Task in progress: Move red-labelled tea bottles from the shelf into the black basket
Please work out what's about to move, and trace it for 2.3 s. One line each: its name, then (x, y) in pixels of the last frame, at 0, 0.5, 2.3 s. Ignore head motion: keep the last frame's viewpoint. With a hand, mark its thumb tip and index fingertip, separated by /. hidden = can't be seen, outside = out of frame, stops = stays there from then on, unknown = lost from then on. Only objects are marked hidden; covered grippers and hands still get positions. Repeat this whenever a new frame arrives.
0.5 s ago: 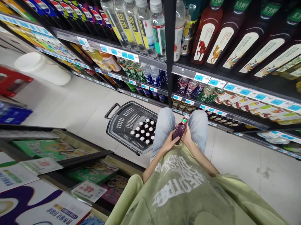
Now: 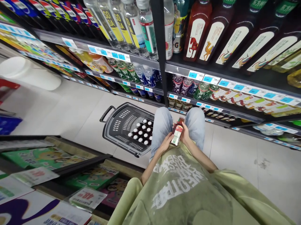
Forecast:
dark tea bottle with cream label: (178, 133) (176, 132) (166, 147)
right hand: (181, 122)/(177, 123) (181, 122)/(176, 123) (158, 135)/(161, 141)

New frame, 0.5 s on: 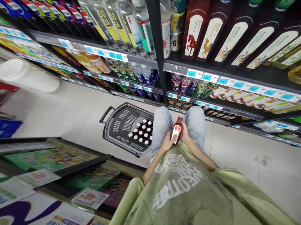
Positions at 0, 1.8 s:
dark tea bottle with cream label: (176, 131) (167, 146)
left hand: (178, 136)/(174, 130) (158, 132)/(155, 136)
right hand: (181, 121)/(176, 122) (158, 135)/(161, 141)

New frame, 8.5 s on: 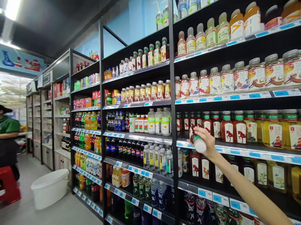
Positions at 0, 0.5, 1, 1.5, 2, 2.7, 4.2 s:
tea bottle with red horse label: (196, 139) outside outside outside outside outside outside

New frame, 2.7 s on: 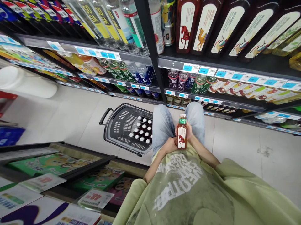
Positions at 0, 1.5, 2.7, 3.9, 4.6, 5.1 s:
tea bottle with red horse label: (182, 134) (183, 132) (182, 132) (181, 132) (179, 127) (178, 130)
left hand: (181, 147)/(178, 144) (183, 149)/(179, 144) (184, 149)/(179, 144) (184, 147)/(181, 142) (177, 135)/(175, 130) (170, 130)/(179, 133)
right hand: (184, 119)/(177, 126) (184, 119)/(179, 124) (184, 118)/(179, 123) (186, 118)/(178, 123) (185, 117)/(179, 119) (182, 120)/(177, 119)

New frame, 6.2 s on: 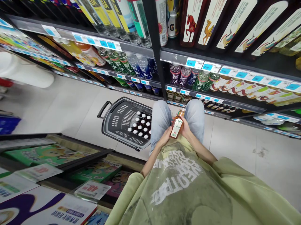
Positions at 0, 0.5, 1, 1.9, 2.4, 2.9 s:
left hand: (172, 126)/(176, 127) (172, 127)/(176, 128) (177, 132)/(174, 126) (166, 126)/(175, 129) (167, 125)/(175, 128) (169, 126)/(172, 133)

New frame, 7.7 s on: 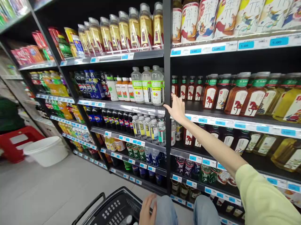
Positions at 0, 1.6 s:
small red-labelled tea bottle: (174, 88) (185, 91)
left hand: (155, 201)/(159, 196) (169, 131)/(167, 123)
right hand: (166, 103)/(170, 95) (182, 94)/(182, 86)

